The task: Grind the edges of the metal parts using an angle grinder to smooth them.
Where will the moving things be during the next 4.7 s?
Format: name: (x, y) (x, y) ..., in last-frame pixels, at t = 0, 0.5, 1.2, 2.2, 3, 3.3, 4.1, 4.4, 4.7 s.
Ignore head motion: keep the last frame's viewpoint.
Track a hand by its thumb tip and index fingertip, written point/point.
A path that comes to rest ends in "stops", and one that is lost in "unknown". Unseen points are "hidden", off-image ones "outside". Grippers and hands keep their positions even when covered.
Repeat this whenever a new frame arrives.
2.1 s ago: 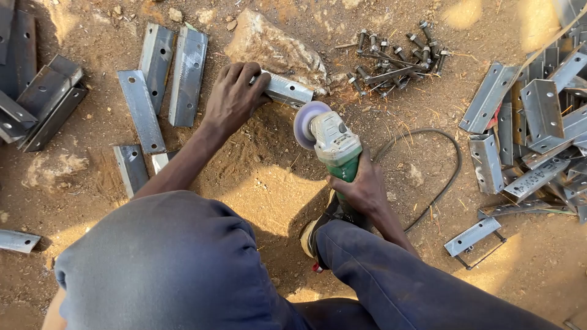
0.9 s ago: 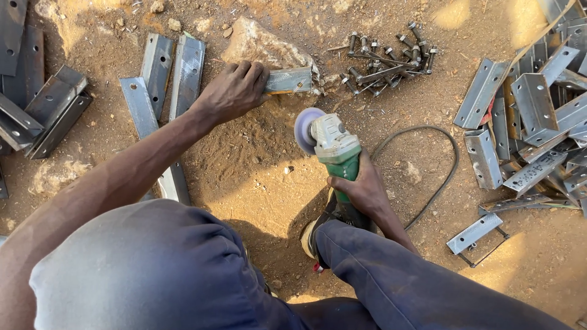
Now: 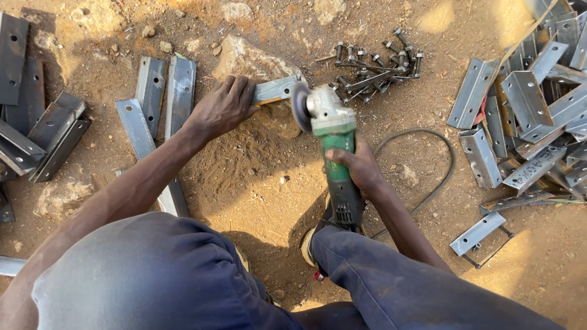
green angle grinder: (337, 142) (350, 172) (343, 165) (333, 145) (337, 157) (340, 165) (345, 172) (357, 171) (361, 170)
steel angle bracket with holes: (267, 92) (240, 63) (496, 147) stops
steel angle bracket with holes: (180, 98) (180, 98) (178, 93) (278, 115) (279, 117) (283, 116) (281, 116) (263, 110) (272, 97)
left hand: (259, 109)/(250, 87) (245, 87)/(232, 78) (189, 113)/(163, 106) (276, 139)/(269, 117) (274, 142)/(268, 118) (269, 139)/(269, 117) (270, 140)/(266, 116) (275, 125)/(263, 122) (269, 116)/(262, 101)
right hand: (323, 158)/(333, 136) (343, 183)/(342, 166) (330, 184)/(339, 168) (318, 162)/(345, 130) (319, 176)/(346, 150) (322, 184)/(350, 152) (326, 192)/(346, 170) (335, 187)/(358, 164) (339, 185)/(362, 165)

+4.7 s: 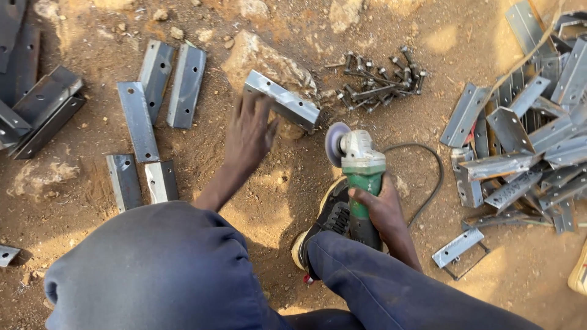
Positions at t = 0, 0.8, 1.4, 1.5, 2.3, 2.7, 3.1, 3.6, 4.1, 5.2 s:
green angle grinder: (364, 179) (344, 176) (337, 171) (336, 169) (336, 170) (342, 183) (358, 188) (356, 192) (353, 182) (355, 169)
steel angle bracket with holes: (282, 99) (278, 101) (280, 105) (281, 105) (281, 107) (279, 109) (272, 115) (363, 138) (506, 174) (506, 174)
steel angle bracket with holes: (186, 85) (186, 85) (186, 85) (186, 85) (186, 85) (186, 85) (186, 85) (186, 85) (234, 91) (298, 121)
left hand: (278, 117)/(273, 102) (277, 114)/(275, 103) (273, 109)/(273, 97) (274, 109)/(273, 96) (275, 106)/(275, 97) (278, 107)/(276, 99) (264, 124)/(268, 99) (248, 91)/(253, 47) (244, 112)/(223, 88) (294, 137)/(290, 129)
right hand: (343, 191)/(364, 174) (327, 195)/(342, 167) (327, 190)/(354, 156) (326, 189)/(351, 153) (324, 186)/(348, 155) (330, 202)/(356, 166) (339, 205)/(361, 185) (337, 208)/(358, 192) (335, 197)/(360, 178) (337, 183)/(359, 158)

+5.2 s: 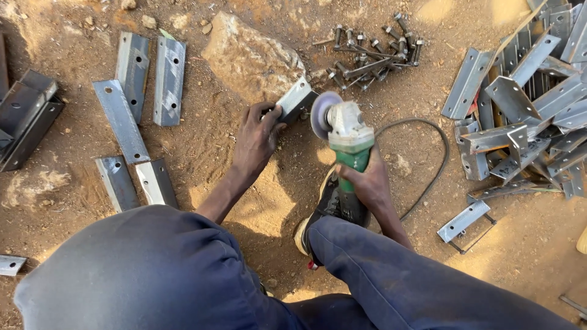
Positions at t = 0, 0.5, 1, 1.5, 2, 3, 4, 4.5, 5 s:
green angle grinder: (351, 152) (349, 154) (346, 147) (350, 158) (347, 144) (362, 168) (336, 154) (337, 152) (334, 164)
steel angle bracket with holes: (288, 105) (290, 111) (288, 115) (293, 116) (291, 119) (261, 100) (262, 100) (262, 99) (262, 95)
left hand: (285, 123)/(281, 115) (286, 129)/(279, 108) (286, 133)/(281, 106) (286, 134)/(284, 113) (287, 136)/(284, 112) (250, 112)/(247, 91) (248, 110)/(241, 89) (249, 116)/(245, 92) (239, 107)/(242, 89)
right hand: (333, 169)/(355, 140) (332, 172)/(357, 147) (327, 166)/(353, 138) (338, 178)/(354, 151) (331, 161)/(348, 138) (342, 189)/(363, 166) (325, 174)/(337, 145) (321, 176)/(344, 145) (319, 186)/(345, 156)

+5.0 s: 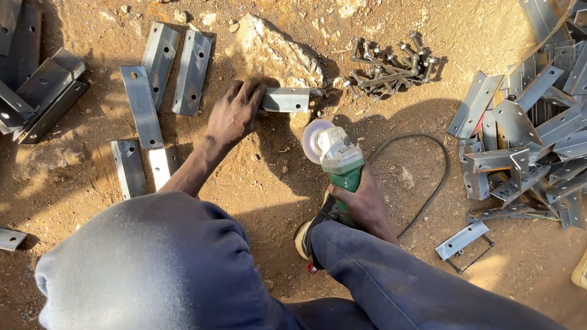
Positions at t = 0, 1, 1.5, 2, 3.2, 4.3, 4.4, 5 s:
green angle grinder: (343, 170) (347, 171) (356, 154) (347, 150) (364, 166) (387, 172) (385, 170) (360, 147)
steel angle bracket with holes: (277, 100) (517, 144) stops
steel angle bracket with holes: (192, 73) (217, 78) (293, 116) (290, 119) (299, 124) (300, 101) (295, 105) (287, 104)
left hand: (257, 108)/(261, 91) (220, 93)/(206, 79) (285, 140)/(282, 125) (284, 141)/(282, 120) (287, 148)/(282, 125) (304, 146)/(303, 137) (285, 127)/(282, 108) (277, 110)/(277, 106)
right hand: (327, 189)/(353, 163) (329, 185)/(356, 168) (336, 169)/(364, 146) (328, 162)/(348, 145) (348, 189)/(365, 166) (381, 184)/(388, 170) (370, 182)/(399, 171) (346, 162)/(360, 144)

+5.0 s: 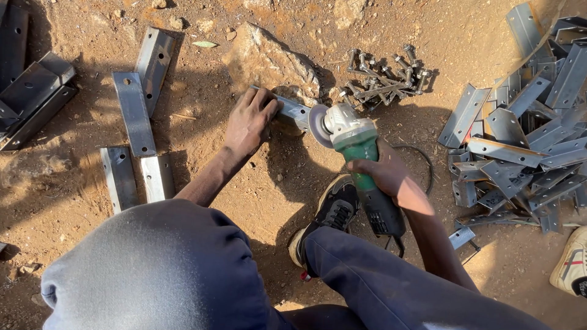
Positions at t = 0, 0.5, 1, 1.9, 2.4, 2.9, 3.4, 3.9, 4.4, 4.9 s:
green angle grinder: (358, 154) (349, 193) (352, 166) (348, 155) (363, 176) (360, 181) (360, 179) (363, 177) (344, 138) (353, 146)
steel angle bracket with holes: (284, 108) (291, 111) (285, 106) (283, 103) (272, 95) (348, 110) (446, 131) (580, 160) stops
steel angle bracket with holes: (134, 114) (134, 114) (134, 114) (134, 114) (134, 114) (134, 114) (120, 109) (293, 112) stops
left hand: (275, 114)/(275, 110) (269, 115)/(277, 101) (273, 116)/(270, 105) (278, 114)/(272, 101) (283, 117)/(277, 108) (438, 135)/(398, 117) (150, 130)/(99, 109) (291, 131)/(280, 105) (285, 143)/(283, 129) (285, 141)/(284, 126)
right hand: (344, 169)/(358, 151) (338, 219)/(359, 186) (336, 181)/(366, 152) (329, 169)/(350, 149) (355, 195)/(369, 169) (351, 192)/(361, 176) (357, 184)/(359, 175) (358, 183)/(363, 169) (328, 144)/(363, 114) (340, 149)/(366, 130)

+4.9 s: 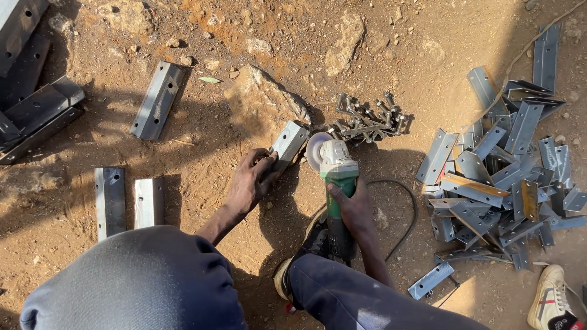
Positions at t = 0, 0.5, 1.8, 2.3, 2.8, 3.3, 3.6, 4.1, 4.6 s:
green angle grinder: (338, 182) (340, 186) (352, 207) (355, 185) (359, 157) (367, 176) (356, 200) (356, 169) (352, 196)
steel angle bracket with holes: (284, 149) (283, 156) (293, 132) (296, 131) (284, 136) (289, 137) (293, 136) (300, 138) (298, 139)
left hand: (277, 174)/(277, 160) (280, 181)/(274, 158) (291, 173)/(288, 167) (277, 147)/(281, 133) stops
right hand: (327, 183)/(351, 167) (324, 190)/(355, 167) (330, 204)/(361, 185) (340, 185)/(363, 167) (347, 148)/(364, 137) (365, 165)/(379, 162) (349, 196)/(351, 186) (353, 162)/(350, 161) (341, 196)/(358, 179)

